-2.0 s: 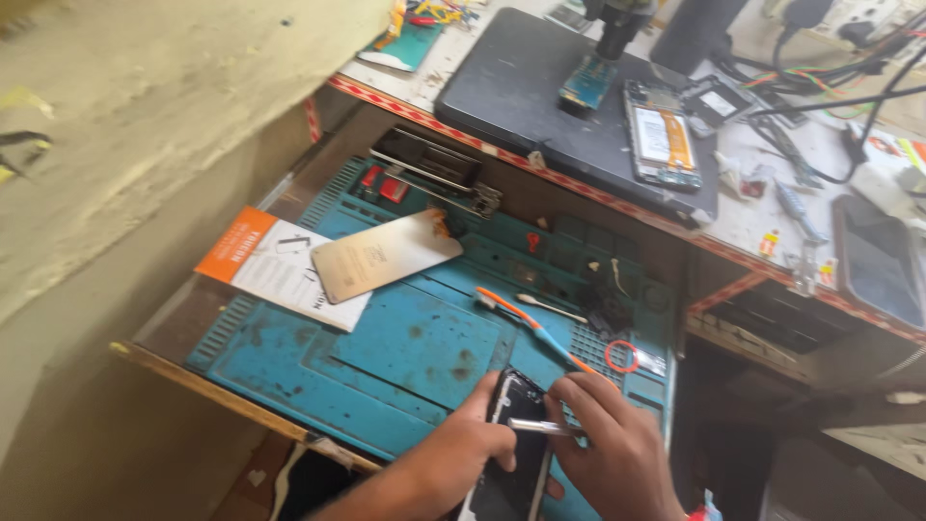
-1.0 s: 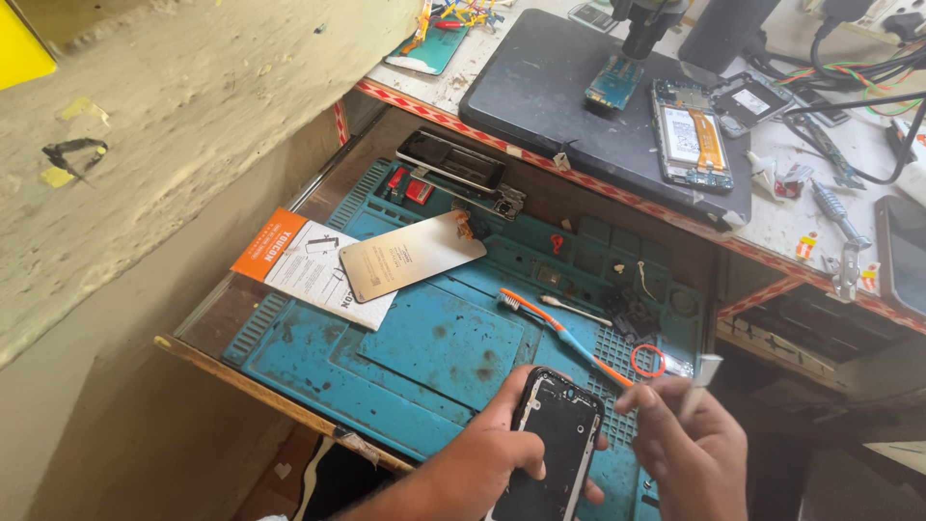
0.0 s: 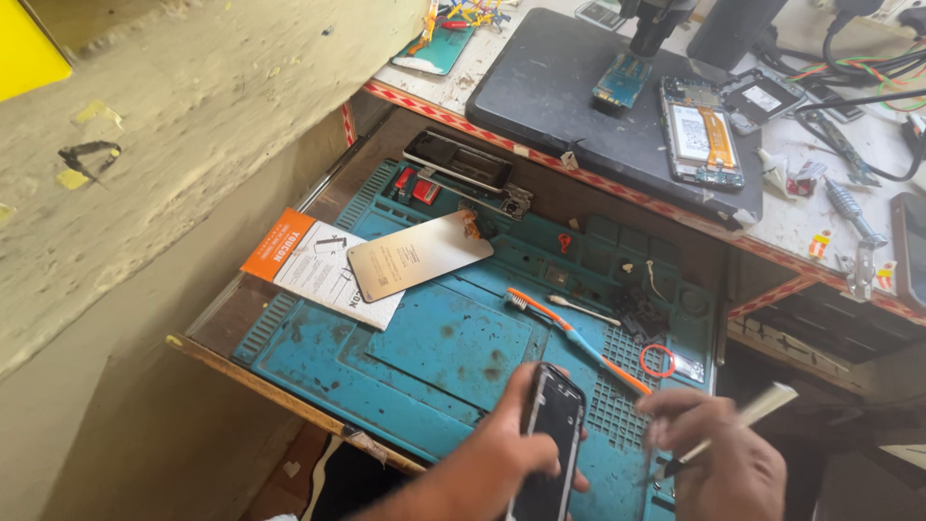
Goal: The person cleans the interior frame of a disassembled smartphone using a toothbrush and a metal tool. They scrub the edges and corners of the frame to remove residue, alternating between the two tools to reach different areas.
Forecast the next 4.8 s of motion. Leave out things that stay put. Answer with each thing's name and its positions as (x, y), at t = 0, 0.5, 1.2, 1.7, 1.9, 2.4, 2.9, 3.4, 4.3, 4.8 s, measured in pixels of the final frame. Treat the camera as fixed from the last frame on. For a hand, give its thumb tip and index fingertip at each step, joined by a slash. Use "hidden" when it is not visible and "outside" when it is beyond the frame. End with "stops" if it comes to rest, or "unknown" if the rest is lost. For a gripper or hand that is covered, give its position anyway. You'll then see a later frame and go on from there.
black and silver smartphone frame: (547, 453) (529, 457) (525, 470) (524, 475) (525, 472) (526, 489) (520, 492) (519, 488) (510, 488) (520, 494)
silver metal craft knife: (726, 430) (669, 440) (691, 477) (683, 471) (680, 465) (634, 419) (598, 407) (644, 402) (600, 398) (586, 404)
left hand: (549, 459)/(560, 382) (530, 452)/(551, 380) (509, 448)/(586, 408) (510, 456)/(591, 420) (511, 452)/(587, 408) (526, 462)/(583, 434) (533, 457)/(580, 436) (534, 455)/(584, 428) (528, 464)/(570, 429) (539, 470)/(572, 439)
right hand: (688, 418)/(673, 439) (645, 414)/(621, 413) (650, 447)/(644, 428) (644, 445)/(636, 435) (642, 446)/(630, 426) (618, 427)/(611, 423) (580, 431)/(578, 443) (605, 411)/(606, 402) (571, 421)/(576, 405) (575, 430)/(573, 427)

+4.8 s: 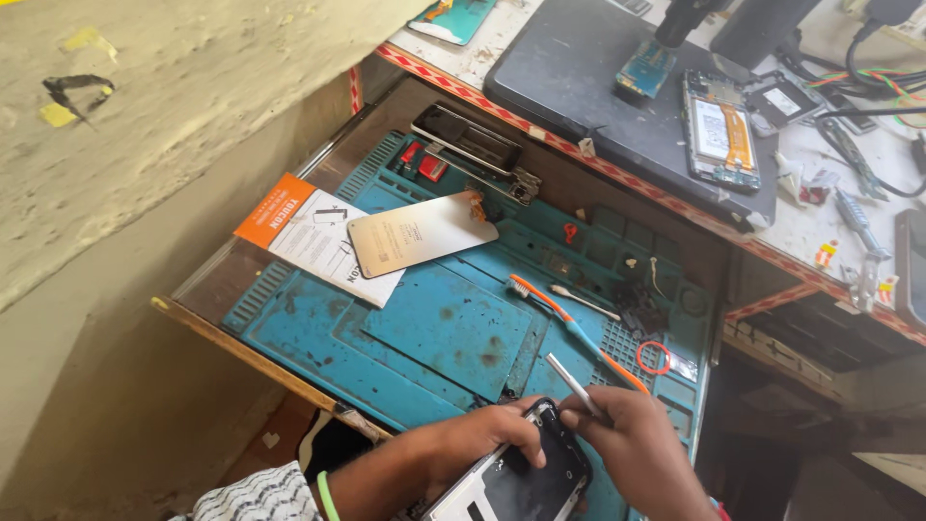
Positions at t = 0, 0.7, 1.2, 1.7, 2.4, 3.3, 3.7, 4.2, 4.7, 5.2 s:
black and silver smartphone frame: (514, 480) (516, 477) (516, 482) (516, 482) (516, 485) (518, 483) (515, 488) (513, 487) (508, 493) (499, 495)
silver metal craft knife: (583, 395) (619, 407) (720, 499) (669, 516) (675, 511) (709, 492) (681, 486) (701, 483) (598, 407) (596, 400)
left hand: (535, 457)/(568, 428) (536, 455)/(581, 421) (529, 460)/(587, 433) (527, 460)/(585, 437) (528, 461)/(586, 438) (529, 459)/(586, 434) (532, 464)/(582, 434) (531, 462)/(585, 434) (541, 465)/(583, 438) (536, 472)/(581, 453)
right hand: (570, 420)/(568, 417) (592, 421)/(587, 397) (684, 454)/(644, 447) (635, 480)/(623, 476) (637, 470)/(625, 471) (682, 457)/(655, 447) (642, 448)/(622, 440) (659, 452)/(635, 432) (569, 429)/(564, 422) (575, 428)/(571, 422)

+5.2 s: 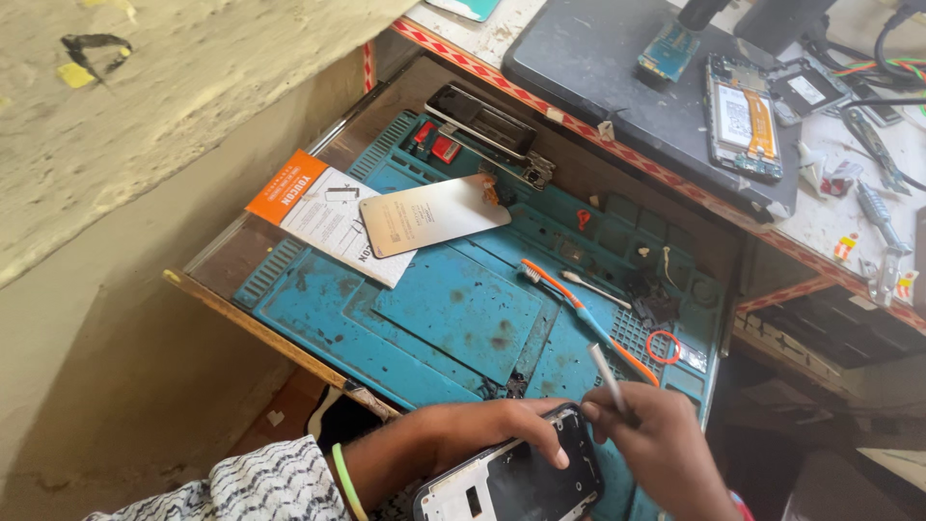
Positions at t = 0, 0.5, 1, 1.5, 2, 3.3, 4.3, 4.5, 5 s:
black and silver smartphone frame: (514, 478) (515, 476) (518, 467) (520, 471) (519, 471) (516, 469) (513, 467) (514, 465) (560, 407)
silver metal craft knife: (612, 388) (612, 397) (631, 387) (595, 400) (645, 382) (621, 374) (612, 384) (615, 381) (686, 387)
left hand: (553, 455)/(596, 438) (554, 447)/(592, 432) (547, 447)/(595, 423) (551, 452)/(592, 426) (546, 450)/(593, 419) (550, 453)/(600, 420) (546, 452)/(599, 405) (547, 449)/(600, 405) (474, 342)/(554, 341)
right hand: (590, 415)/(586, 409) (577, 420)/(581, 409) (598, 396)/(598, 371) (576, 420)/(578, 405) (604, 406)/(591, 408) (591, 391)/(570, 402) (585, 417)/(559, 401) (582, 403)/(556, 399) (651, 395)/(626, 392)

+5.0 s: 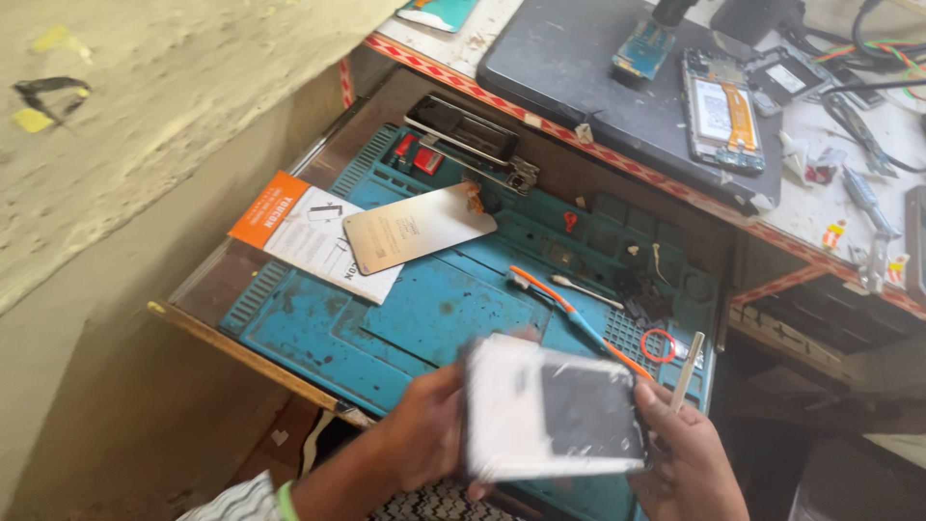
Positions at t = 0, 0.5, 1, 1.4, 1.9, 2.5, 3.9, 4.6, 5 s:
black and silver smartphone frame: (554, 411) (497, 413) (499, 412) (499, 419) (495, 421) (490, 417) (484, 407) (492, 369) (485, 369)
silver metal craft knife: (683, 382) (800, 482) (654, 468) (650, 475) (646, 479) (641, 463) (638, 466) (646, 505) (633, 502)
left hand: (459, 352)/(542, 345) (517, 473)/(477, 361) (516, 480)/(475, 364) (520, 481)/(479, 372) (518, 484)/(475, 372) (514, 478)/(470, 370) (497, 452)/(461, 353) (483, 329)/(461, 265) (466, 326)/(458, 268)
right hand: (648, 392)/(623, 391) (738, 392)/(653, 393) (599, 431)/(601, 416) (611, 429)/(603, 427) (598, 433)/(596, 435) (597, 426)/(596, 414) (593, 423)/(587, 407) (613, 464)/(601, 455) (606, 461)/(596, 461)

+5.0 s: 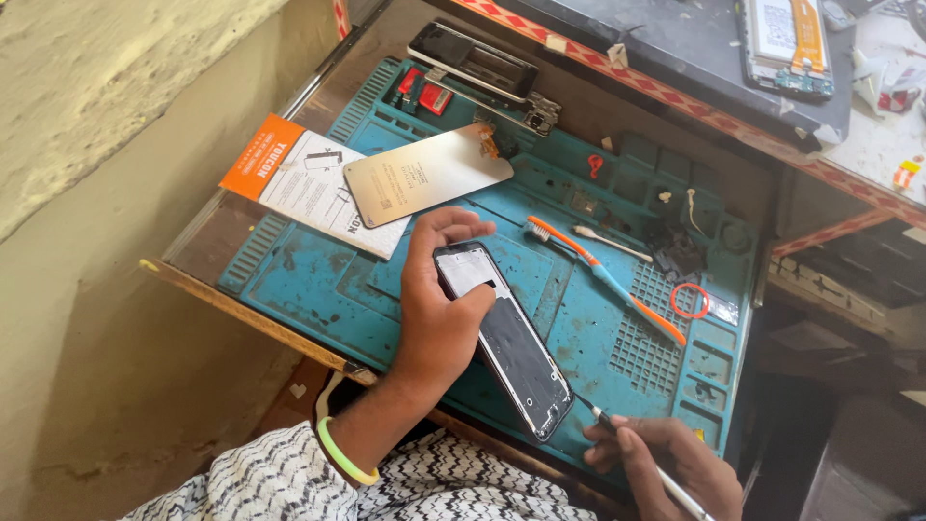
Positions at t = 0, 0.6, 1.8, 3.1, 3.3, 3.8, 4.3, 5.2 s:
silver metal craft knife: (660, 475) (663, 469) (651, 449) (643, 399) (683, 447) (668, 462) (667, 457) (677, 435)
left hand: (483, 290)/(474, 224) (485, 292)/(487, 282) (483, 296)/(492, 279) (484, 294)/(486, 289) (482, 291)/(487, 284) (479, 294)/(484, 288) stops
right hand: (631, 431)/(619, 431) (621, 433)/(612, 433) (604, 414)/(602, 412) (597, 372)/(592, 381) (636, 410)/(627, 405) (623, 420)/(619, 426) (618, 414)/(615, 422) (618, 401)/(609, 383)

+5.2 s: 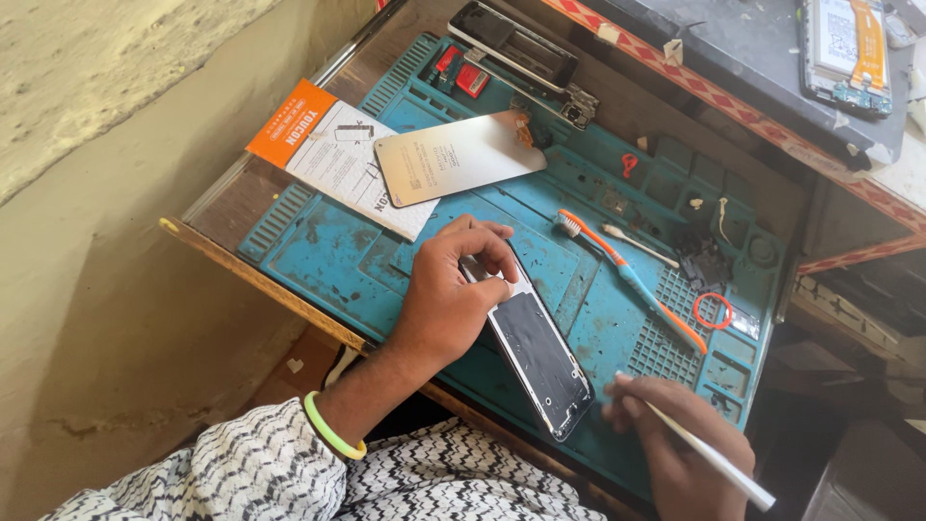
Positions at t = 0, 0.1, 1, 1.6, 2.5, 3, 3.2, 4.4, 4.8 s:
black and silver smartphone frame: (528, 342) (530, 341) (528, 342) (520, 369) (530, 360) (537, 363) (540, 364) (552, 349) (549, 346)
silver metal craft knife: (692, 441) (693, 442) (674, 449) (616, 408) (663, 479) (646, 488) (644, 491) (679, 510) (702, 463)
left hand: (504, 286)/(505, 282) (503, 286)/(506, 283) (501, 282)/(501, 281) (493, 295)/(482, 269) (507, 288)/(499, 233) (516, 276)/(531, 221) (521, 272)/(536, 222) (524, 254)/(539, 218) (517, 257)/(531, 210)
right hand: (633, 403)/(624, 383) (641, 405)/(627, 383) (634, 418)/(629, 397) (586, 428)/(581, 425) (637, 456)/(632, 443) (630, 473)/(629, 456) (625, 474)/(625, 458) (638, 449)/(652, 411) (657, 409)/(644, 386)

